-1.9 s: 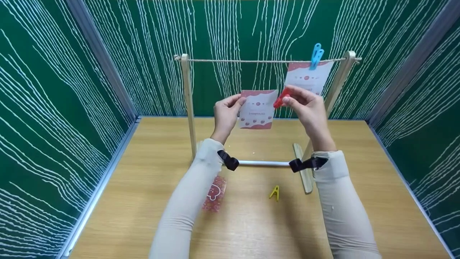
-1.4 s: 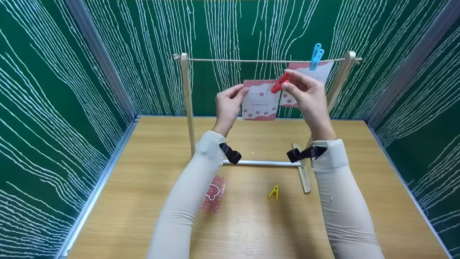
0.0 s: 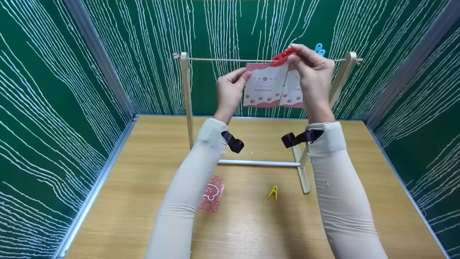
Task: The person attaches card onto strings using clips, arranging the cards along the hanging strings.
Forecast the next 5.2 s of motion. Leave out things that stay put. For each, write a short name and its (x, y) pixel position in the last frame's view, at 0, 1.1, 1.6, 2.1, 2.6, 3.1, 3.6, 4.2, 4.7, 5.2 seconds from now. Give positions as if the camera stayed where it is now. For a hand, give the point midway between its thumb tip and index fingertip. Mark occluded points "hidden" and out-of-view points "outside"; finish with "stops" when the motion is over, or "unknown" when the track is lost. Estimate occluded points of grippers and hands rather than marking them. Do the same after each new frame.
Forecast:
red clothespin: (282, 55) (274, 57) (273, 62) (272, 63) (272, 64) (272, 63) (272, 59) stops
left hand: (259, 68) (261, 68) (261, 69) (262, 71) (260, 72) (257, 70) (249, 70) (240, 81) (232, 97) (227, 119)
right hand: (300, 48) (287, 46) (285, 48) (283, 50) (281, 52) (282, 51) (288, 51) (294, 71) (297, 95) (295, 119)

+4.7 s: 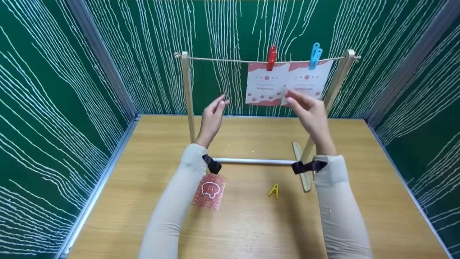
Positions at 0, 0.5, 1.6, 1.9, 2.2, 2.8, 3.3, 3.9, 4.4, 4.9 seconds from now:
left hand: (233, 96) (228, 118) (218, 155) (217, 160) (215, 164) (214, 171) (215, 174) stops
right hand: (297, 94) (296, 117) (291, 154) (290, 160) (289, 169) (288, 180) (282, 188) stops

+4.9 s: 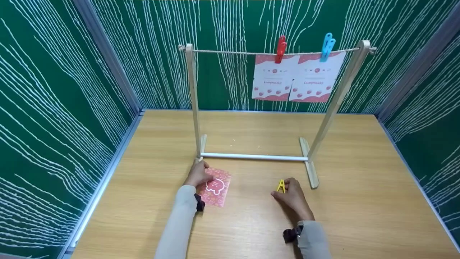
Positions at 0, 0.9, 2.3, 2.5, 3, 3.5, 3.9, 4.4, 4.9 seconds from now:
red bear card: (216, 187) (215, 189) (215, 189) (215, 188) (213, 187) (211, 184) (210, 182) (209, 174) (212, 158)
yellow clothespin: (281, 186) (282, 185) (281, 184) (281, 183) (279, 183) (279, 177) (277, 175) (276, 168) (271, 159)
left hand: (220, 172) (220, 173) (220, 173) (220, 173) (219, 170) (216, 165) (214, 163) (212, 156) (212, 141)
right hand: (287, 187) (289, 184) (290, 185) (290, 185) (291, 182) (293, 174) (293, 168) (289, 162) (284, 152)

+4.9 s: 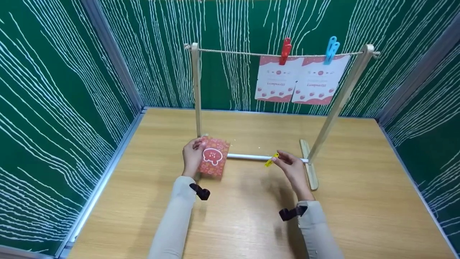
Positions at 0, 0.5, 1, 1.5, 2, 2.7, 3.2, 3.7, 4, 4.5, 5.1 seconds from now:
red bear card: (213, 157) (216, 144) (218, 133) (223, 121) (227, 108) (231, 90) (233, 82) (232, 79) stops
yellow clothespin: (272, 160) (269, 148) (263, 132) (259, 117) (254, 102) (250, 73) (247, 58) (245, 47) (243, 45) (238, 48) (236, 50)
left hand: (213, 140) (215, 128) (215, 118) (219, 106) (223, 92) (225, 74) (226, 66) (225, 62) stops
right hand: (284, 153) (282, 141) (276, 126) (272, 110) (267, 94) (265, 64) (262, 49) (260, 38) (258, 36) (253, 37) (248, 37)

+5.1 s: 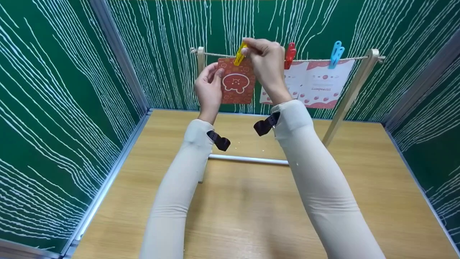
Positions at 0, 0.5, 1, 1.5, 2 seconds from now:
right hand: (254, 42) (250, 43) (248, 45) stops

